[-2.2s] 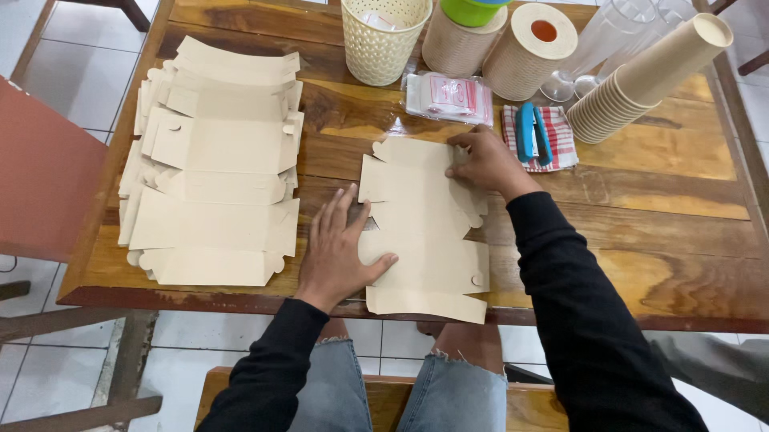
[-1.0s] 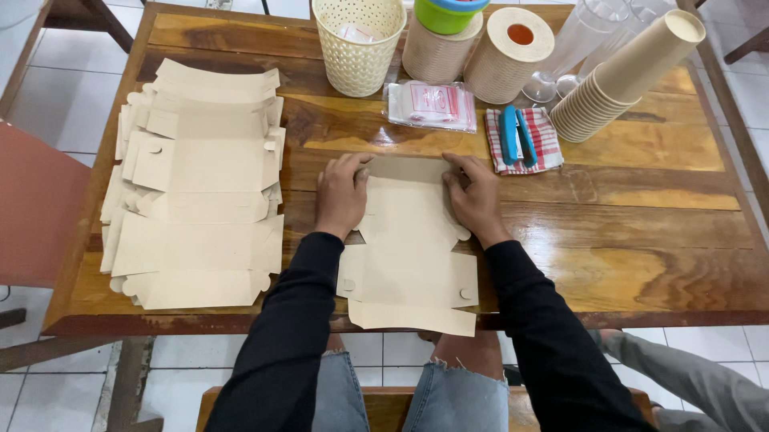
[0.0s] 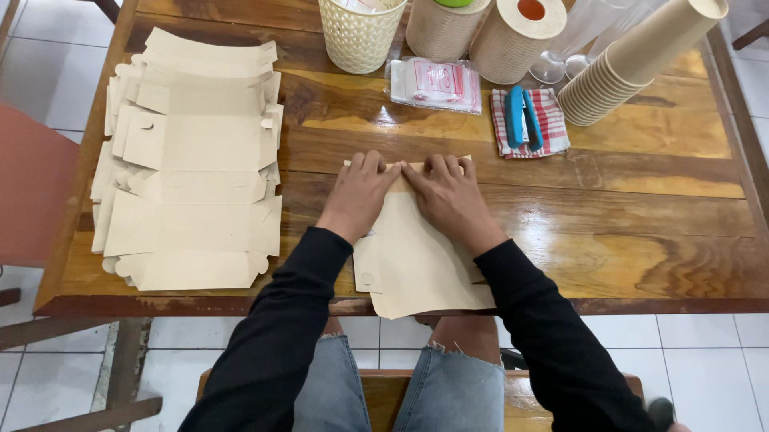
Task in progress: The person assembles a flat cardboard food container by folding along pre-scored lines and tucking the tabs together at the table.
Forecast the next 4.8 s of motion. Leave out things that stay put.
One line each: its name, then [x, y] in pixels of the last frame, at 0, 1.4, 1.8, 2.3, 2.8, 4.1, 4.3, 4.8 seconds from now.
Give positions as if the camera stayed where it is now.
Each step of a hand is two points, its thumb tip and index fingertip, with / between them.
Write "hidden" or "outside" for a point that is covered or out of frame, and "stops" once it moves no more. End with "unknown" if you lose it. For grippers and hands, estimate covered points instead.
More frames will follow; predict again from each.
left hand: [382, 185]/[397, 173] [374, 184]/[379, 168] [392, 192]/[371, 169] [405, 250]/[410, 225] [404, 242]/[396, 240] [405, 241]/[395, 191] [407, 244]/[386, 190] [410, 244]/[363, 186]
right hand: [419, 187]/[407, 170] [432, 191]/[423, 170] [430, 192]/[434, 167] [437, 174]/[439, 164] [443, 248]/[446, 238] [419, 234]/[402, 191] [419, 235]/[417, 191] [416, 236]/[451, 193]

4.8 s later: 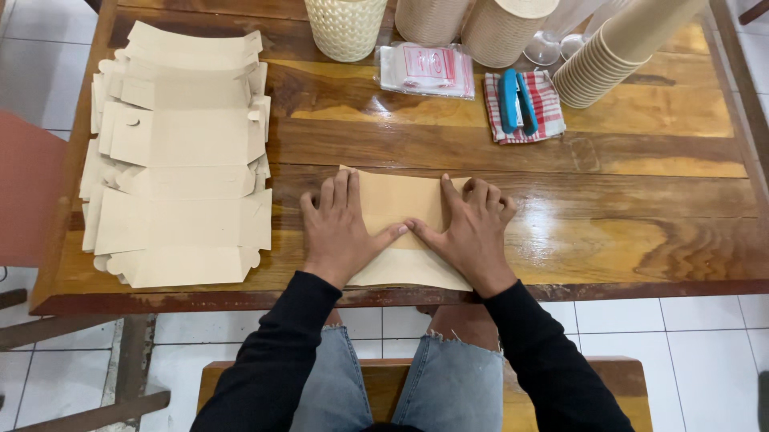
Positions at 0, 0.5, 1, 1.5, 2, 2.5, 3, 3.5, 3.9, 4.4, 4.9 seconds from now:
flat kraft cardboard box blank: [404, 223] [405, 220] [403, 222] [403, 221] [402, 216] [399, 200] [400, 207] [401, 215] [401, 221] stops
left hand: [403, 232]/[354, 175] [401, 232]/[360, 170] [404, 232]/[366, 174] [399, 258]/[391, 241] [402, 267]/[403, 261] [400, 228]/[400, 209] [410, 275]/[397, 267] [399, 204]/[392, 177] [403, 214]/[390, 182] [394, 217]/[380, 178] [400, 216]/[365, 171]
right hand: [409, 224]/[444, 180] [409, 225]/[439, 172] [409, 222]/[441, 181] [409, 222]/[435, 179] [435, 227]/[420, 185] [445, 196]/[428, 184] [433, 243]/[419, 235] [430, 255]/[415, 244] [414, 227]/[409, 211] [398, 205]/[399, 172] [403, 215]/[445, 167]

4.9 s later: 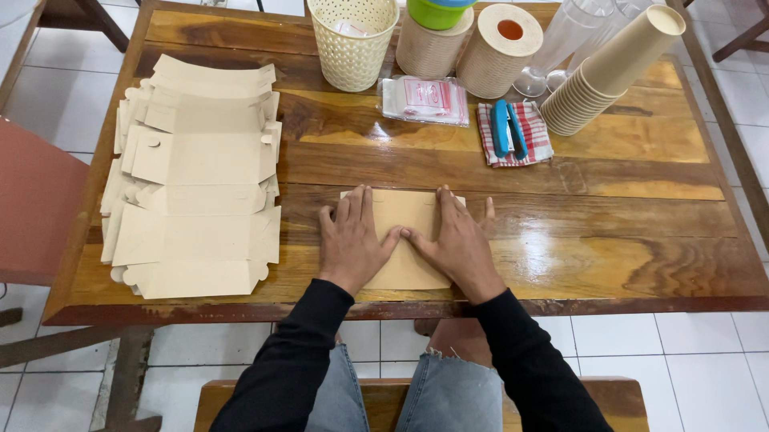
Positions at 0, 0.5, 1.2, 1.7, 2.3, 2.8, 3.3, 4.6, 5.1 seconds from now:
flat kraft cardboard box blank: [402, 239] [403, 239] [403, 238] [402, 232] [404, 205] [400, 193] [411, 250] [406, 267] [406, 267]
left hand: [400, 232]/[368, 190] [400, 228]/[380, 193] [401, 233]/[366, 191] [348, 209]/[348, 185] [395, 263]/[407, 252] [393, 252]/[404, 242] [403, 261]/[397, 253] [388, 205]/[388, 198] [390, 229]/[385, 201]
right hand: [403, 230]/[442, 187] [404, 236]/[386, 193] [404, 240]/[421, 200] [424, 275]/[408, 252] [436, 169]/[433, 180] [437, 156]/[433, 168] [459, 272]/[445, 279] [401, 237]/[393, 207] [402, 235]/[391, 204]

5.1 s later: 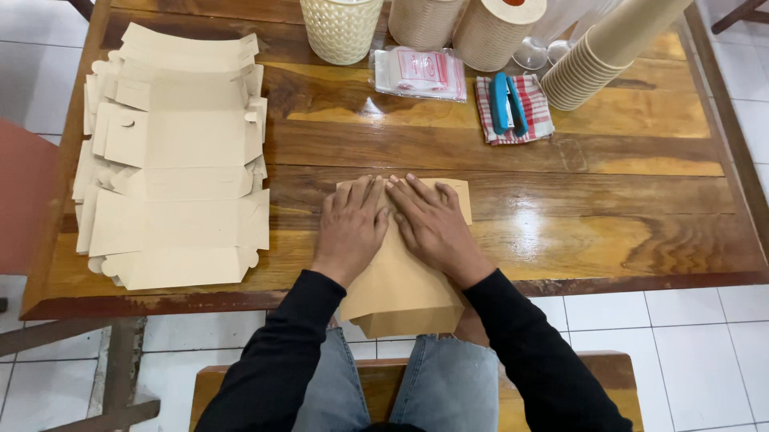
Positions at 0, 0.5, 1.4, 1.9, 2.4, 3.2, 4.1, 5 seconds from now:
flat kraft cardboard box blank: [402, 252] [406, 253] [407, 254] [407, 251] [430, 190] [417, 235] [440, 231] [438, 224]
left hand: [386, 213]/[381, 183] [389, 217]/[368, 183] [387, 218]/[358, 183] [364, 204]/[359, 179] [290, 221]/[349, 182] [369, 215]/[347, 168] [385, 206]/[375, 171] [371, 200]/[377, 196]
right hand: [398, 218]/[387, 186] [406, 220]/[433, 177] [425, 216]/[448, 183] [460, 302]/[428, 279] [504, 185]/[511, 169] [424, 164]/[435, 159] [403, 178]/[401, 173] [411, 173]/[410, 157]

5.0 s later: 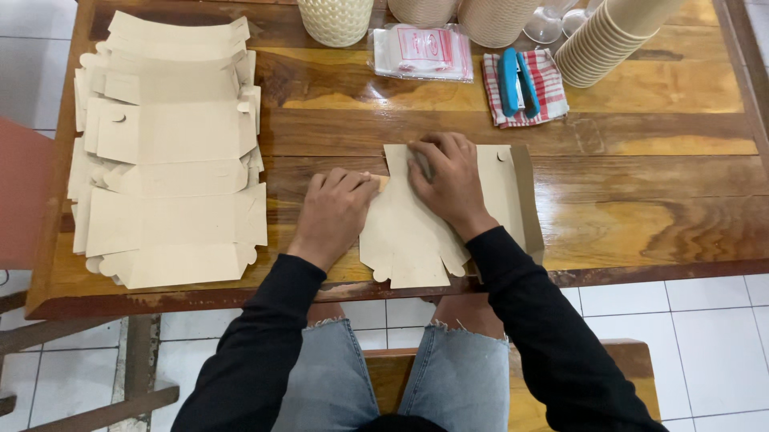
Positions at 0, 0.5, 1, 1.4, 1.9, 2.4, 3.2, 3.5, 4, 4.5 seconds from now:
flat kraft cardboard box blank: [441, 216] [437, 218] [435, 217] [437, 217] [431, 213] [427, 207] [427, 212] [427, 213] [428, 212] [421, 208]
left hand: [370, 193]/[376, 188] [380, 217]/[375, 193] [384, 216]/[365, 191] [384, 217]/[366, 184] [384, 219]/[369, 187] [381, 213]/[367, 179] [380, 216]/[382, 172] [381, 215]/[381, 171] [387, 217]/[386, 174] [382, 213]/[385, 180]
right hand: [412, 162]/[410, 146] [382, 195]/[375, 183] [382, 196]/[383, 183] [384, 198]/[386, 185] [413, 185]/[415, 139] [416, 176]/[407, 139] [402, 193]/[395, 175] [404, 197]/[417, 171] [405, 199]/[420, 171] [423, 197]/[421, 140]

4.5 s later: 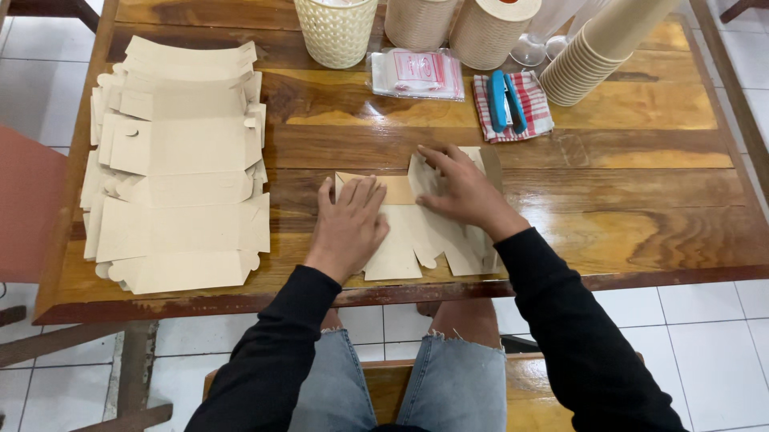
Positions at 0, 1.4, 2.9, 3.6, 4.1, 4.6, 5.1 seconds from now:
flat kraft cardboard box blank: [417, 216] [417, 216] [420, 215] [404, 214] [391, 212] stops
left hand: [380, 220]/[383, 189] [404, 225]/[403, 178] [410, 227]/[411, 179] [401, 235]/[384, 195] [407, 240]/[407, 218] [407, 233]/[402, 184] [409, 232]/[409, 175]
right hand: [419, 205]/[416, 151] [419, 202]/[416, 169] [426, 204]/[432, 177] [448, 186]/[450, 156] [431, 188]/[430, 142] [434, 188]/[429, 166] [436, 207]/[416, 175]

